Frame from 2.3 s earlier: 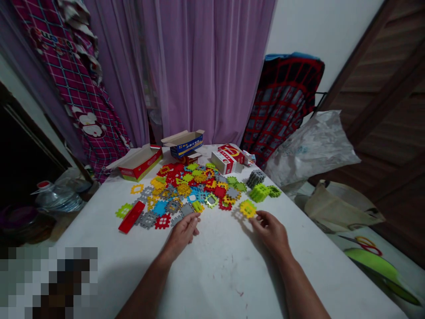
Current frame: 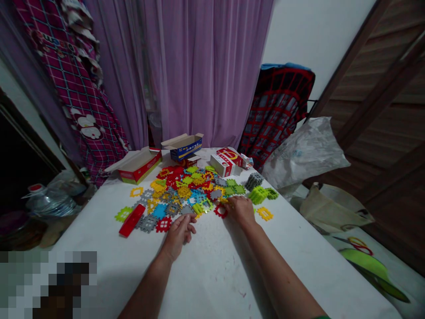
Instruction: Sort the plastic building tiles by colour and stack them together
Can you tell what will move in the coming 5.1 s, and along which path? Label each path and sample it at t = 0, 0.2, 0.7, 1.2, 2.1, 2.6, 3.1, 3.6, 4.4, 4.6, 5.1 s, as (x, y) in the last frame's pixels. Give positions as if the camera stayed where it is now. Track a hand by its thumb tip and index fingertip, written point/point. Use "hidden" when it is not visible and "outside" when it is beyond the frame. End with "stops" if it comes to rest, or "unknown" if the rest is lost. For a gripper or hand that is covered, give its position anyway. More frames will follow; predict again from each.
yellow window tile: (224, 201) (223, 205) (202, 217) (200, 218) (202, 218) (203, 218) (202, 223) (239, 209) (266, 213) stops
red tile with large opening: (221, 211) (218, 217) (200, 238) stops
left hand: (191, 216)/(195, 217) (193, 216)/(196, 216) (199, 219)/(195, 216) (197, 218)/(194, 217) (199, 220)/(198, 216) (199, 220)/(198, 218) (198, 221)/(199, 215) (197, 219)/(199, 215) (196, 218)/(198, 217) (196, 218)/(198, 218) (201, 247)/(204, 231)
right hand: (226, 205)/(226, 205) (223, 207)/(222, 208) (205, 204)/(206, 213) (212, 220)/(210, 213) (207, 227)/(210, 222) (208, 225)/(212, 224) (212, 231)/(208, 220) (243, 219)/(246, 215) (267, 219)/(272, 219) (267, 219)/(273, 219) (267, 219)/(275, 216)

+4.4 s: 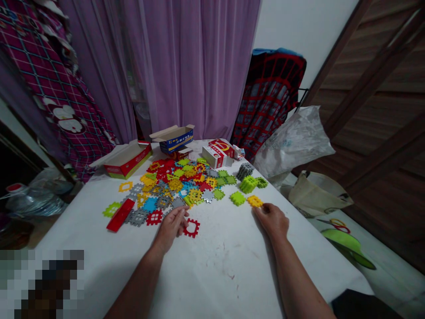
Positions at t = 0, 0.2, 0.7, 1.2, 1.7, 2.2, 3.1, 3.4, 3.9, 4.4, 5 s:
red tile with large opening: (192, 228) (192, 228) (191, 227) (193, 215) (197, 216) (200, 217) (265, 196) stops
red window tile: (155, 217) (155, 217) (155, 217) (155, 217) (155, 217) (155, 217) (155, 217) (155, 217) (157, 217) (155, 218) (211, 206)
left hand: (186, 210)/(188, 209) (186, 210)/(188, 210) (192, 237)/(194, 222) (193, 215)/(191, 213) (195, 214)/(195, 217) (197, 214)/(197, 218) (197, 215)/(200, 218) (196, 215)/(200, 218) (157, 220)/(160, 220) (153, 222)/(153, 224) (206, 212)/(209, 209)
right hand: (257, 207)/(262, 207) (257, 207)/(262, 207) (256, 207)/(264, 204) (252, 208)/(250, 203) (205, 224)/(206, 213) (205, 225)/(208, 217) (265, 202)/(270, 201) (266, 203)/(272, 203) (271, 203)/(273, 203) (274, 204)/(274, 203) (228, 211)/(228, 204)

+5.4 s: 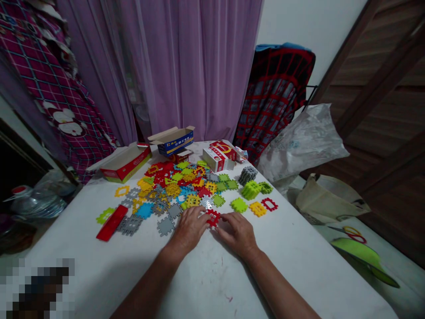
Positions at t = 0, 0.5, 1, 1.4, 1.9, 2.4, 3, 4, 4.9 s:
red window tile: (212, 218) (217, 215) (270, 203) stops
yellow lattice tile: hidden hidden hidden hidden hidden hidden hidden (189, 200) (214, 212)
left hand: (207, 224)/(211, 219) (208, 225)/(211, 215) (205, 226)/(209, 216) (204, 225)/(209, 216) (203, 225)/(208, 216) (198, 225)/(202, 221) (181, 211)/(183, 204) (185, 200)/(184, 201) (210, 211)/(206, 216)
right hand: (217, 226)/(219, 218) (223, 222)/(226, 216) (273, 205)/(278, 207) (272, 209)/(277, 209) (271, 209)/(277, 209) (272, 209)/(279, 208) (280, 210)/(280, 210) (280, 210)/(280, 209) (219, 222)/(224, 213)

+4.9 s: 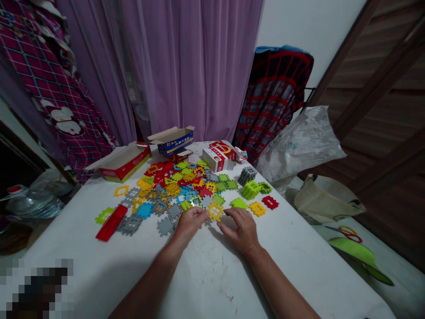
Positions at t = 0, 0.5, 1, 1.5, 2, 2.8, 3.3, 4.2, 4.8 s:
yellow lattice tile: (215, 212) (272, 202) (293, 212) (292, 212) (290, 213) (290, 213) (290, 213) (290, 213) hidden
yellow lattice tile: hidden hidden hidden hidden hidden (167, 190) (174, 189) (187, 213) (294, 210)
left hand: (211, 211)/(206, 216) (208, 214)/(207, 222) (208, 216)/(208, 224) (204, 214)/(205, 223) (167, 209)/(169, 212) (154, 206)/(158, 204) (158, 206)/(161, 204) (185, 210)/(187, 211) (185, 216)/(188, 212)
right hand: (219, 221)/(224, 213) (275, 209)/(279, 210) (293, 217)/(299, 219) (297, 218)/(301, 215) (218, 215)/(215, 214) (170, 195)/(175, 188) (182, 189)/(181, 192) (197, 222)/(199, 212) (295, 214)/(301, 217)

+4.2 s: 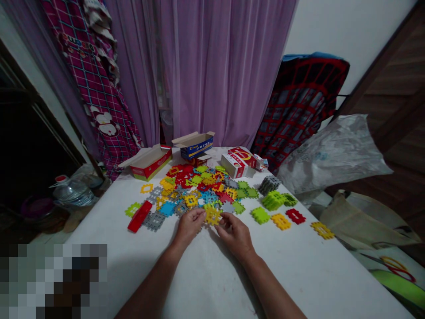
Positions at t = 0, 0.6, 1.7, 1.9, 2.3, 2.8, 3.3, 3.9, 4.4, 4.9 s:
yellow lattice tile: (212, 215) (326, 227) (324, 229) stops
yellow window tile: (191, 201) (191, 201) (191, 201) (191, 201) (191, 201) (191, 201) (188, 205) (206, 219) (210, 219) (210, 221)
left hand: (207, 212)/(208, 214) (207, 219)/(209, 215) (205, 219)/(208, 216) (205, 218)/(208, 216) (203, 219)/(206, 220) (185, 210)/(186, 202) (187, 203)/(189, 203) (204, 222)/(200, 224) (206, 222)/(203, 226) (205, 223)/(206, 227)
right hand: (218, 226)/(219, 216) (326, 232)/(334, 237) (325, 236)/(333, 236) (325, 236)/(333, 236) (326, 234)/(330, 233) (235, 225)/(231, 221) (235, 225)/(230, 223) (213, 230)/(214, 222) (214, 231)/(216, 223) (218, 227)/(215, 220)

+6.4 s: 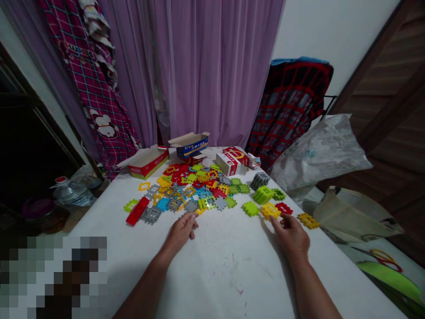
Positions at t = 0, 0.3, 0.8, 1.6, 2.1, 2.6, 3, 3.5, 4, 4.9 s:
stack of yellow tiles: hidden hidden hidden hidden (269, 213) (268, 211) (269, 211) (269, 211) (267, 211) (249, 214)
stack of lime green tiles: (250, 209) (250, 209) (250, 209) (250, 209) (250, 209) (250, 209) (250, 209) (248, 202) stops
left hand: (196, 216)/(199, 218) (197, 217)/(199, 219) (197, 217)/(199, 219) (196, 220)/(198, 219) (195, 223)/(196, 222) stops
right hand: (271, 215)/(278, 216) (275, 217)/(281, 219) (271, 218)/(278, 219) (268, 217)/(278, 219) (267, 217)/(277, 219) (266, 216)/(276, 217) (258, 221)/(255, 220) (249, 211)/(247, 212) (264, 214)/(276, 210) (250, 218)/(257, 212)

